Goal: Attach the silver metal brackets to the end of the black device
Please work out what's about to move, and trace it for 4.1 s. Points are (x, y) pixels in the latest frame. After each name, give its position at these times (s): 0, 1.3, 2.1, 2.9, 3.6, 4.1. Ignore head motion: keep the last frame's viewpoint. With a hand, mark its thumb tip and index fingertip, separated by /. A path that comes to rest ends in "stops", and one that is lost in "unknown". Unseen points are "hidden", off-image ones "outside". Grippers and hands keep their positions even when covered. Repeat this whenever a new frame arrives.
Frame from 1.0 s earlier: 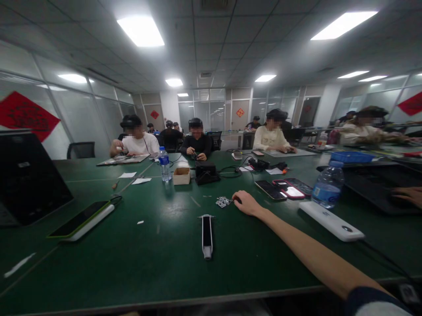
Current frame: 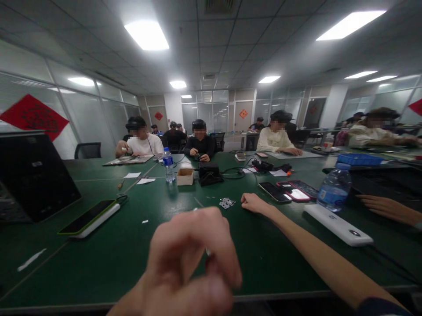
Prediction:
left hand: (227, 249)/(224, 246) (214, 214)/(215, 214) (202, 218)/(202, 219) (204, 217)/(204, 219) (207, 218)/(205, 219) (207, 217)/(206, 219)
right hand: (244, 205)/(242, 205) (215, 213)/(221, 207) (220, 220)/(220, 220) (220, 218)/(220, 219) (229, 204)/(230, 205) (235, 202)/(233, 201)

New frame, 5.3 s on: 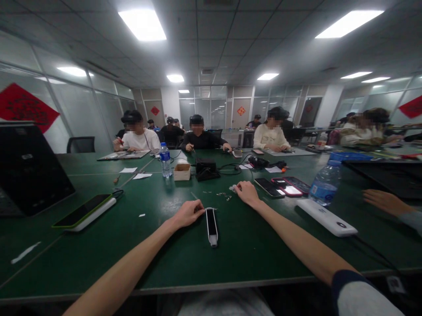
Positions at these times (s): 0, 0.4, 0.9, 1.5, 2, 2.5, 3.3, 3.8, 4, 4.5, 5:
right hand: (235, 186)/(237, 189) (232, 189)/(233, 189) (226, 196)/(227, 197) (222, 193)/(227, 196) (209, 205)/(209, 208) (216, 206)/(216, 206) (217, 209)/(215, 210) stops

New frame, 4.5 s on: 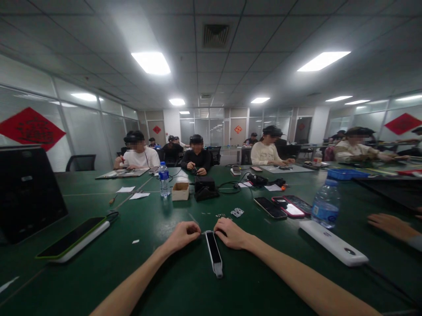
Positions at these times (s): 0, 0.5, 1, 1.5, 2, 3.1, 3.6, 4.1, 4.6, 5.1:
black device with silver frame: (214, 252) (215, 252) (225, 249) (222, 251) (213, 251) (209, 254) stops
left hand: (199, 235)/(201, 235) (202, 236)/(204, 237) (206, 245)/(206, 245) (203, 238)/(203, 238) (203, 236)/(204, 236) (201, 235)/(202, 234) (200, 236)/(201, 235) stops
right hand: (217, 233)/(215, 235) (217, 233)/(215, 234) (215, 233)/(212, 236) (215, 233)/(212, 235) (215, 234)/(213, 235) (216, 235)/(216, 231) (232, 215)/(232, 216) (225, 215)/(224, 215) (221, 211)/(222, 212) (217, 230)/(217, 232)

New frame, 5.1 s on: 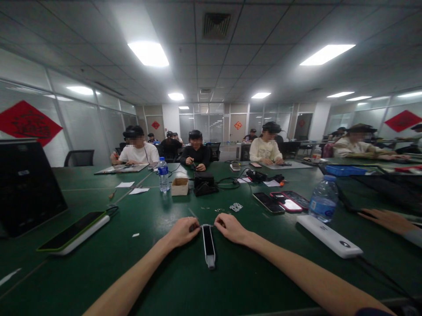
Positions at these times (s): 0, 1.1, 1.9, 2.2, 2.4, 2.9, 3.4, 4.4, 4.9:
black device with silver frame: (208, 245) (208, 247) (206, 245) (206, 246) (207, 245) (212, 241) (208, 247) (199, 259) (207, 249)
left hand: (199, 230)/(198, 231) (199, 230)/(198, 232) (199, 230)/(201, 231) (199, 229)/(202, 229) (199, 227)/(201, 228) (200, 224)/(202, 227) (200, 226)/(202, 230) (202, 236)/(206, 240) (200, 230)/(202, 234)

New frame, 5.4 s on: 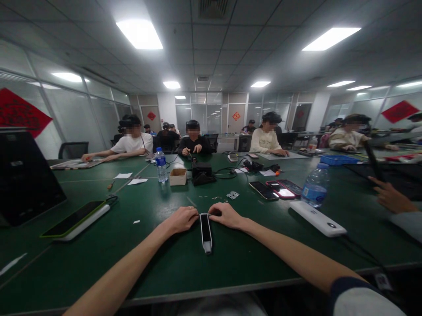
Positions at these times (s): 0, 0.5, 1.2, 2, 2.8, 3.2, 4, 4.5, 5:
left hand: (198, 217)/(197, 220) (198, 219)/(199, 218) (198, 218)/(199, 219) (199, 220)/(200, 218) (198, 220)/(200, 218) (198, 220)/(200, 219) (197, 212)/(198, 208) (201, 211)/(201, 210) (193, 216)/(193, 216)
right hand: (209, 218)/(209, 216) (209, 218)/(209, 216) (209, 218)/(209, 216) (219, 198)/(214, 198) (218, 198)/(216, 195) (215, 200)/(212, 197) (208, 202)/(207, 200) (200, 209)/(202, 206) (213, 212)/(212, 212)

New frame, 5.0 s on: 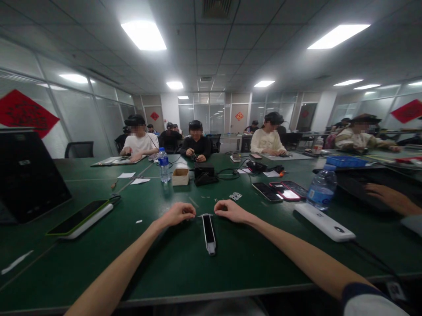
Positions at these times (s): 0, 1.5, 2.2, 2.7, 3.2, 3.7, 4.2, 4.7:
right hand: (215, 212)/(214, 212) (217, 217)/(213, 215) (216, 216)/(214, 215) (214, 218)/(212, 216) (218, 209)/(217, 207) (227, 197)/(226, 198) (225, 200)/(223, 199) (228, 203)/(226, 203)

